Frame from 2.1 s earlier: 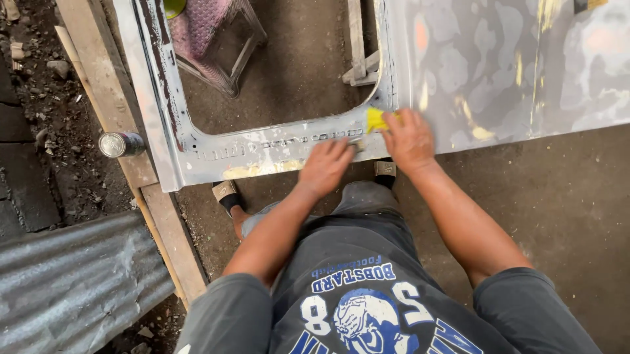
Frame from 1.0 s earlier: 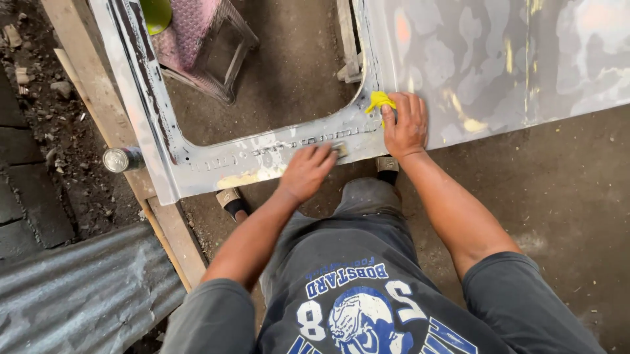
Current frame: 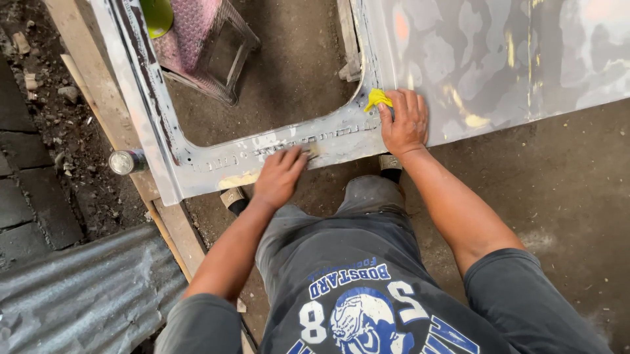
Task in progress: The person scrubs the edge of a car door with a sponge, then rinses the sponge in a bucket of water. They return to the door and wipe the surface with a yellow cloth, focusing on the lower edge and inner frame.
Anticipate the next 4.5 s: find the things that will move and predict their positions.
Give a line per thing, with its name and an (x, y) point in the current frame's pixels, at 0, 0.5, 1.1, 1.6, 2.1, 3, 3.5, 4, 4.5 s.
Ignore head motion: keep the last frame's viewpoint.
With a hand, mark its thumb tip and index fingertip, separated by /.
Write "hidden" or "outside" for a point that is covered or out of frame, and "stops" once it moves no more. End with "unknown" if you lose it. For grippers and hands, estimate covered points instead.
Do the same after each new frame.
small folded sanding pad: (310, 151) (335, 148) (337, 159) (379, 151) (372, 144) (278, 160) (313, 125) (329, 122) (364, 96)
yellow cloth: (378, 99) (380, 98) (380, 98) (380, 98) (378, 98) (273, 137) (353, 135) (363, 127) (374, 110)
left hand: (301, 167)/(309, 151) (319, 164)/(330, 149) (318, 177)/(329, 162) (360, 167)/(367, 157) (357, 161)/(365, 148) (277, 178)/(277, 160) (301, 147)/(309, 129) (319, 139)/(326, 125) (356, 119)/(362, 99)
right hand: (383, 105)/(389, 92) (382, 106)/(388, 94) (381, 106)/(387, 94) (382, 106)/(388, 92) (382, 106)/(388, 93) (276, 153)/(273, 143) (362, 150)/(361, 139) (370, 136)/(370, 124) (378, 122)/(380, 111)

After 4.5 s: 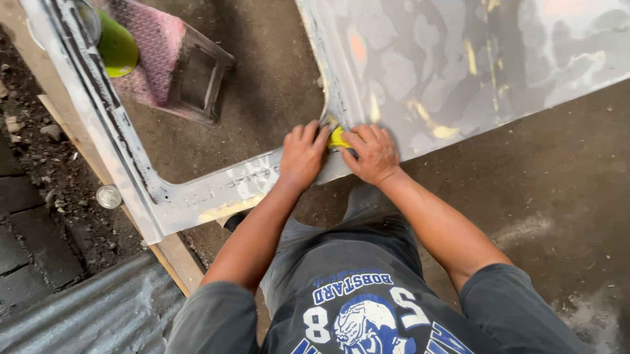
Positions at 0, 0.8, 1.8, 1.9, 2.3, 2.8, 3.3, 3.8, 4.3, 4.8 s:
small folded sanding pad: (329, 123) (335, 100) (330, 105) (329, 109) (330, 103) (290, 152) (282, 152) (337, 165) (340, 170) (339, 176)
yellow cloth: (339, 138) (339, 140) (341, 141) (342, 141) (340, 140) (323, 96) (314, 142) (348, 115) stops
left hand: (324, 146)/(327, 127) (328, 123)/(331, 105) (326, 127)/(326, 109) (326, 133)/(327, 113) (325, 126)/(327, 110) (292, 171)/(288, 155) (284, 170)/(278, 157) (323, 186)/(332, 168) (325, 193)/(336, 174) (323, 197)/(333, 180)
right hand: (344, 149)/(345, 138) (344, 148)/(345, 136) (344, 149)/(344, 139) (344, 149)/(345, 139) (342, 150)/(343, 140) (321, 116)/(319, 103) (334, 150)/(327, 145) (353, 125)/(356, 113) stops

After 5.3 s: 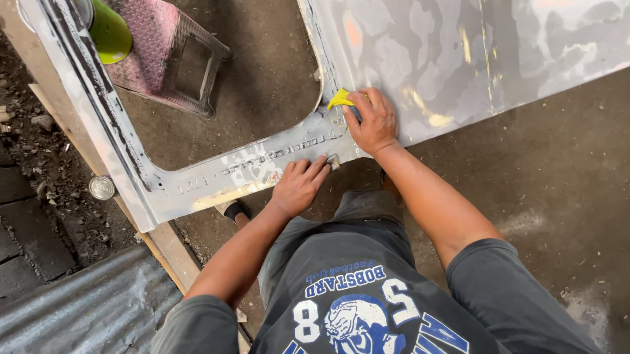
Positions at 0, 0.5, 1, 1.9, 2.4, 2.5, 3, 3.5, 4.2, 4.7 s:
small folded sanding pad: (332, 161) (340, 155) (342, 153) (299, 160) (302, 157) (310, 155) (309, 155) (309, 155) (271, 161) (332, 147)
yellow cloth: (341, 98) (341, 99) (341, 100) (339, 99) (340, 99) (340, 99) (341, 100) (340, 100) (301, 146) (327, 114)
left hand: (317, 181)/(326, 165) (325, 176)/(335, 157) (327, 174)/(336, 156) (287, 181)/(296, 161) (289, 178)/(299, 159) (295, 174)/(305, 156) (297, 178)/(305, 159) (298, 176)/(305, 157) (271, 180)/(266, 163) (319, 170)/(326, 151)
right hand: (347, 109)/(350, 98) (346, 109)/(350, 97) (346, 109)/(349, 98) (345, 109)/(348, 97) (346, 110)/(349, 98) (346, 110)/(349, 97) (346, 109)/(349, 97) (346, 110)/(349, 97) (302, 166)/(299, 155) (336, 126)/(335, 115)

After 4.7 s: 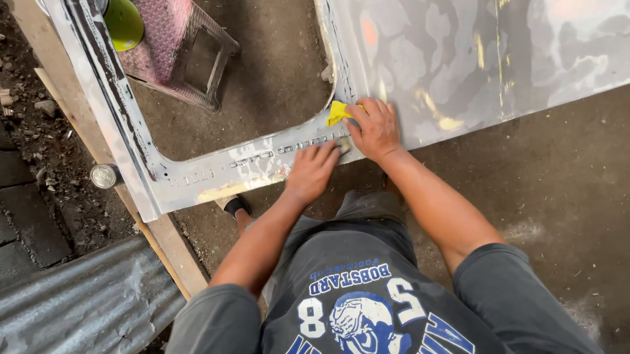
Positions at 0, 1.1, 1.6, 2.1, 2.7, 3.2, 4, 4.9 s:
small folded sanding pad: (342, 146) (352, 143) (353, 152) (352, 155) (324, 154) (230, 174) (249, 145) (185, 164)
yellow cloth: (339, 112) (340, 110) (339, 111) (339, 109) (335, 110) (283, 136) (262, 139) (259, 140)
left hand: (328, 167)/(336, 148) (342, 163)/(350, 146) (336, 173)/(345, 157) (335, 175)/(345, 159) (310, 173)/(318, 156) (232, 196)/(228, 177) (237, 161)/(242, 147) (176, 185)/(182, 169)
right hand: (347, 124)/(347, 113) (346, 119)/(348, 109) (346, 121)/(348, 110) (345, 121)/(347, 109) (342, 123)/(342, 111) (291, 151)/(285, 141) (268, 150)/(267, 142) (265, 153)/(263, 142)

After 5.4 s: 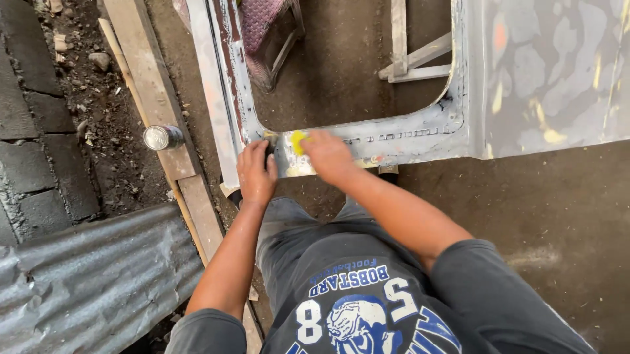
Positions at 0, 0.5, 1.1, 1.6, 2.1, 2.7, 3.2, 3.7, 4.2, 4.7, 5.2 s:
small folded sanding pad: (270, 140) (370, 128) (365, 128) (381, 129) (363, 130) (389, 126) (364, 125) (332, 128) (326, 133) (335, 130) (373, 126)
yellow cloth: (299, 142) (390, 142) (388, 142) (388, 141) (386, 141) (390, 143) (384, 141) (387, 141) (386, 140) (386, 144) (391, 144)
left hand: (271, 156)/(266, 142) (351, 144)/(366, 133) (347, 145)/(362, 133) (363, 140)/(374, 133) (348, 146)/(359, 134) (372, 139)/(384, 129) (349, 142)/(362, 130) (319, 151)/(330, 133) (321, 151)/(329, 136) (326, 147)/(334, 134) (356, 145)/(370, 130)
right hand: (311, 155)/(305, 146) (395, 153)/(396, 143) (393, 153)/(395, 143) (393, 152)/(394, 142) (392, 152)/(394, 142) (392, 152)/(394, 142) (390, 152)/(393, 142) (392, 152)/(395, 142) (389, 151)/(395, 142) (381, 153)/(397, 148) (390, 151)/(397, 136)

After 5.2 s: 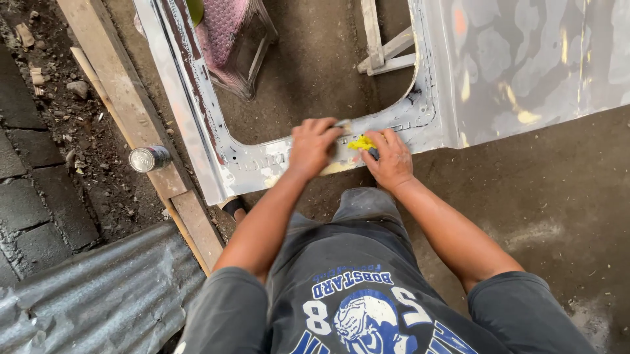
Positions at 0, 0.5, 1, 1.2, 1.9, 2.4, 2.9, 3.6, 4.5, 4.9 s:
small folded sanding pad: (343, 128) (265, 142) (315, 130) (331, 131) (309, 136) (316, 132) (335, 131) (306, 135) stops
yellow cloth: (362, 144) (274, 143) (355, 135) (361, 136) (374, 130) (373, 130) (373, 129) (373, 128) (342, 132) (340, 132)
left hand: (329, 148)/(340, 132) (263, 161)/(265, 145) (305, 152)/(313, 134) (317, 148)/(329, 133) (300, 156)/(308, 141) (306, 153)/(315, 137) (323, 145)/(332, 136) (296, 157)/(304, 139) (300, 157)/(309, 142) (301, 157)/(306, 142)
right hand: (363, 151)/(367, 135) (277, 154)/(276, 145) (359, 141)/(362, 133) (364, 141)/(368, 133) (371, 135)/(377, 126) (371, 135)/(376, 127) (369, 134)/(375, 127) (369, 132)/(376, 126) (341, 139)/(343, 130) (339, 138)/(342, 131)

